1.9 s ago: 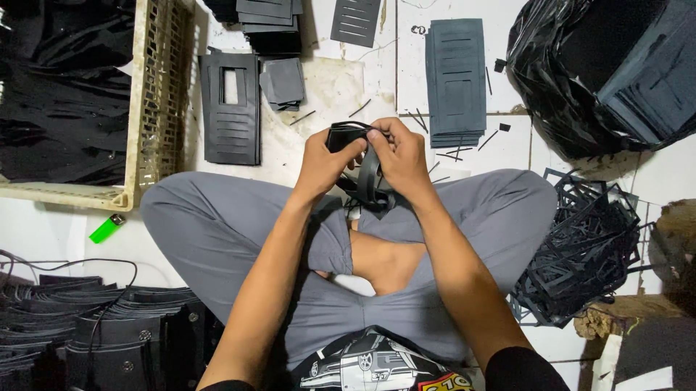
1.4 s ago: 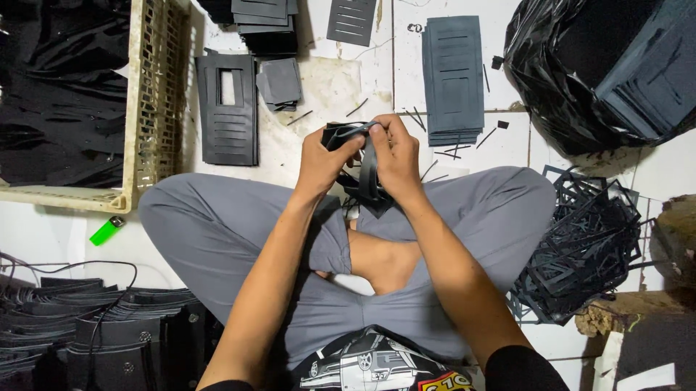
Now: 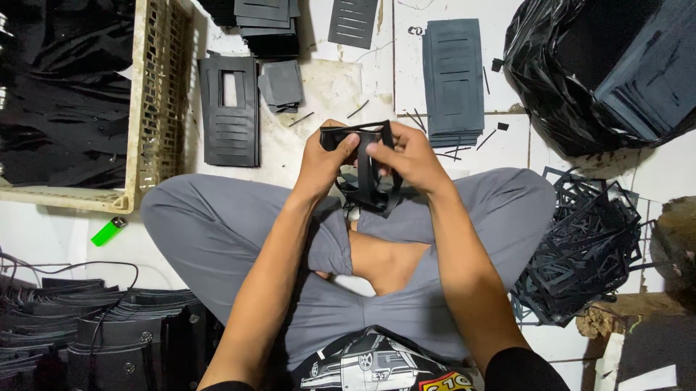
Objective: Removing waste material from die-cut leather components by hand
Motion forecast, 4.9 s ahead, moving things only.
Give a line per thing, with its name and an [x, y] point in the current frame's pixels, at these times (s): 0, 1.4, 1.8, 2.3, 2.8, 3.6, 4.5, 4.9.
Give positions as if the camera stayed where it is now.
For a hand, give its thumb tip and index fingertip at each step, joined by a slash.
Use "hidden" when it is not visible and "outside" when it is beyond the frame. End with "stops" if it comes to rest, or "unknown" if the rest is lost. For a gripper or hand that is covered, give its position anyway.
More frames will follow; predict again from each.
black leather panel with window and slots: [363, 166] [366, 174] [357, 155] [353, 169] [372, 157] [344, 116] [274, 91] [299, 93]
thin black leather border trim: [375, 128] [377, 122] [355, 107] [355, 112] [351, 136] [378, 146] [356, 174] [449, 188]
left hand: [354, 134]/[352, 136] [372, 165]/[368, 146] [363, 143]/[356, 130] [328, 118]/[342, 129] [349, 127]/[347, 138] [343, 124]/[343, 146] [294, 107]/[297, 105] [320, 107]/[312, 104]
right hand: [368, 148]/[371, 142] [388, 121]/[391, 111] [357, 149]/[363, 141] [358, 144]/[363, 171] [399, 132]/[394, 163] [366, 162]/[372, 170] [357, 209]/[354, 210] [490, 209]/[500, 193]

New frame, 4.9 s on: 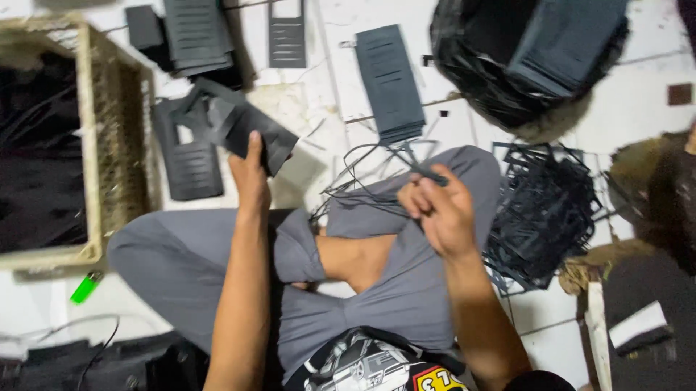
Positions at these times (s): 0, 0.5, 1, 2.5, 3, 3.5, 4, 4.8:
black leather panel with window and slots: [239, 123] [306, 132] [323, 137] [298, 120] [302, 139] [303, 138] [304, 137] [301, 143]
thin black leather border trim: [386, 174] [638, 185] [634, 203] hidden hidden hidden hidden hidden
left hand: [260, 131]/[255, 131] [314, 149]/[311, 153] [330, 155]/[325, 155] [282, 143]/[278, 137] [291, 163]/[285, 153] [288, 159]/[286, 153] [290, 154]/[288, 148] [299, 143]/[296, 145]
right hand: [425, 183]/[427, 166] [678, 224]/[683, 203] [493, 222]/[495, 215] [316, 139]/[314, 136] [329, 153]/[327, 145] [328, 150]/[329, 142] [320, 151]/[323, 143] [304, 154]/[305, 153]

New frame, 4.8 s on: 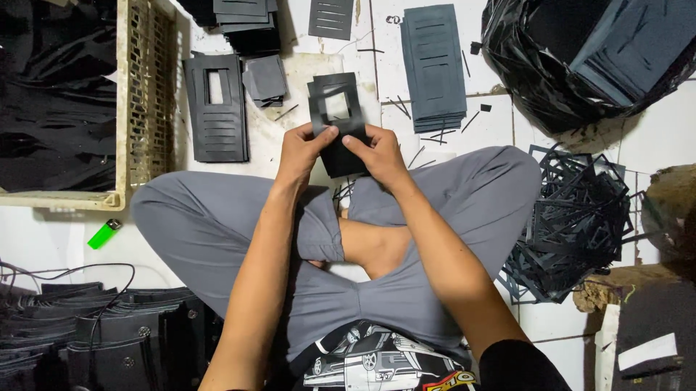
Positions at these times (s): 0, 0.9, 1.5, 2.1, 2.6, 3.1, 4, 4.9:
black leather panel with window and slots: [339, 130] [341, 145] [333, 136] [341, 132] [344, 142] stops
right hand: [343, 142]/[343, 142] [337, 147]/[339, 142] [335, 151]/[335, 144] [348, 134]/[368, 93] [380, 124]/[379, 130] [361, 129]/[351, 134] [335, 146]/[340, 145] [351, 132]/[361, 111]

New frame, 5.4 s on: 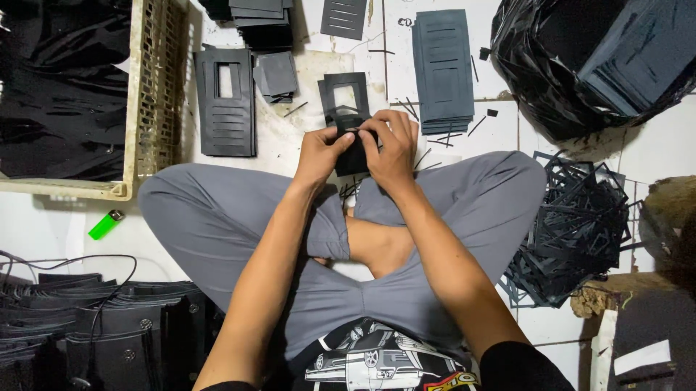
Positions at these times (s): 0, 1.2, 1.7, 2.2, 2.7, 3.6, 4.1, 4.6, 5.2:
black leather panel with window and slots: [350, 141] [364, 138] [357, 137] [357, 151] [353, 152] [363, 141] [378, 127] [360, 142] [354, 144]
left hand: [355, 136]/[355, 133] [354, 130]/[356, 128] [343, 132]/[348, 139] [349, 134]/[347, 141] [346, 133]/[353, 142] [341, 123]/[346, 129] [352, 141]/[345, 144] [355, 134]/[349, 138] [342, 130]/[343, 133]
right hand: [357, 129]/[358, 131] [360, 135]/[361, 140] [350, 143]/[355, 152] [348, 144]/[351, 149] [353, 149]/[354, 153] [378, 122]/[368, 118] [386, 122]/[386, 113] [356, 137]/[359, 134] [348, 149]/[347, 144]

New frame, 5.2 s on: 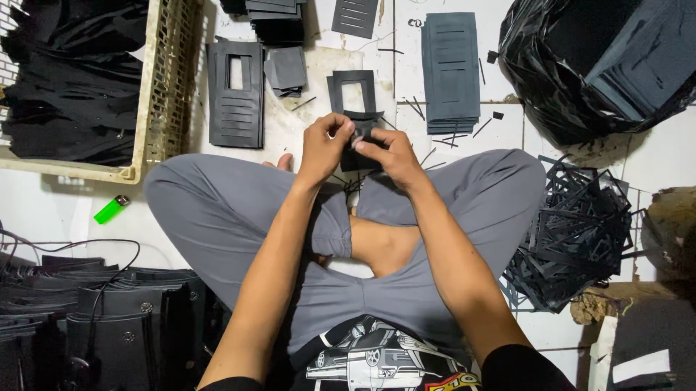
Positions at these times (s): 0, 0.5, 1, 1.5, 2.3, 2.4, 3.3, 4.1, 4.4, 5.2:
black leather panel with window and slots: [362, 141] [369, 136] [375, 131] [374, 129] [367, 133] [367, 134] [374, 127] [368, 128] stops
left hand: [351, 127]/[351, 130] [364, 131]/[362, 127] [323, 114]/[328, 116] [367, 131]/[369, 127] [361, 128]/[360, 134] [360, 130]/[360, 136] [336, 115]/[336, 117] [366, 132]/[363, 127] [357, 129]/[357, 133] [358, 131]/[360, 136]
right hand: [356, 146]/[355, 141] [370, 131]/[367, 126] [389, 122]/[381, 119] [371, 139]/[372, 131] [362, 146]/[365, 146] [361, 140]/[364, 143] [394, 118]/[382, 116] [367, 130]/[366, 131] [365, 136]/[364, 138] [363, 136]/[364, 138]

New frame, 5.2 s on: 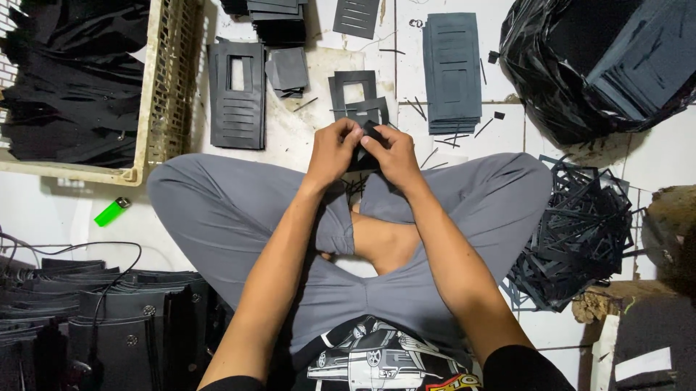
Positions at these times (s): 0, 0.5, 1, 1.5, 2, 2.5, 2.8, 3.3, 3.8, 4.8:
black leather panel with window and slots: [368, 128] [365, 128] [366, 125] [370, 124] [368, 151] [362, 136] [290, 120] [220, 106] [228, 100] [228, 100]
black leather panel with window and slots: [353, 93] [353, 93] [353, 93] [353, 93] [353, 93] [353, 93] [353, 93] [353, 93] [353, 93] [343, 132]
left hand: [357, 133]/[360, 138] [357, 126]/[356, 118] [361, 129]/[362, 132] [350, 110]/[353, 130] [354, 142]/[362, 140] [338, 145]/[345, 136] [258, 131]/[260, 119] [203, 119]/[195, 106] [327, 137]/[323, 130] [324, 136]/[324, 133]
right hand: [363, 138]/[363, 140] [366, 137]/[362, 136] [375, 129]/[369, 126] [397, 126]/[393, 126] [395, 121]/[382, 116] [376, 135]/[377, 110] [308, 130]/[306, 105] [286, 138]/[282, 129] [386, 149]/[386, 137] [367, 141]/[367, 123]

